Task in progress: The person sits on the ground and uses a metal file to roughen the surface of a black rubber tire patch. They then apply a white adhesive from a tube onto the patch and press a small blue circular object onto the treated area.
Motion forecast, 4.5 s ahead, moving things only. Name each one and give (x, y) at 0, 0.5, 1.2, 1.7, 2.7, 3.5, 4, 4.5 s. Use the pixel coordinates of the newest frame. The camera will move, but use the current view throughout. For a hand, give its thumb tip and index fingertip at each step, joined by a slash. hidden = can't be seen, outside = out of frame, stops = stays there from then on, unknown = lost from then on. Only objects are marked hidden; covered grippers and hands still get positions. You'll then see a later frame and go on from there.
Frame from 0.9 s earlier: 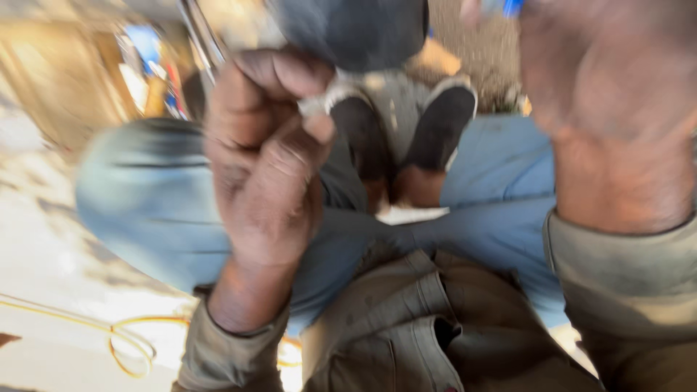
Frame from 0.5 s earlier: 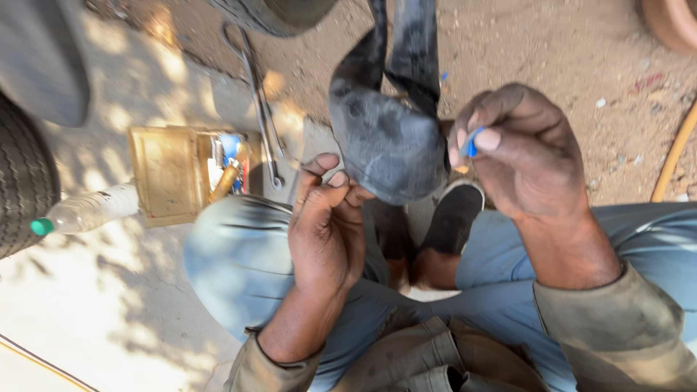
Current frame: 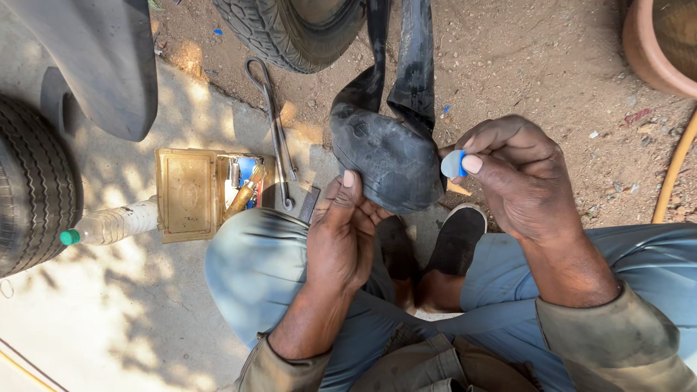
black rubber inner tube: (387, 147) (377, 147) (374, 144) (373, 144) (368, 145) (368, 140) stops
small round patch with blue backing: (455, 164) (422, 179) (405, 179) (403, 180) (397, 183) (390, 185) (387, 185) (384, 180)
left hand: (346, 177)/(373, 172) (344, 171)/(370, 168) (358, 168)/(376, 174) (360, 169)/(375, 177) (356, 171)/(378, 170) (388, 191)/(380, 168) (383, 187)/(374, 164) (388, 188)/(368, 155)
right hand: (470, 162)/(470, 147) (433, 185)/(429, 174) (418, 182)/(419, 173) (414, 184)/(415, 174) (409, 191)/(411, 181) (402, 191)/(404, 186) (397, 191)/(400, 186) (393, 186)/(394, 181)

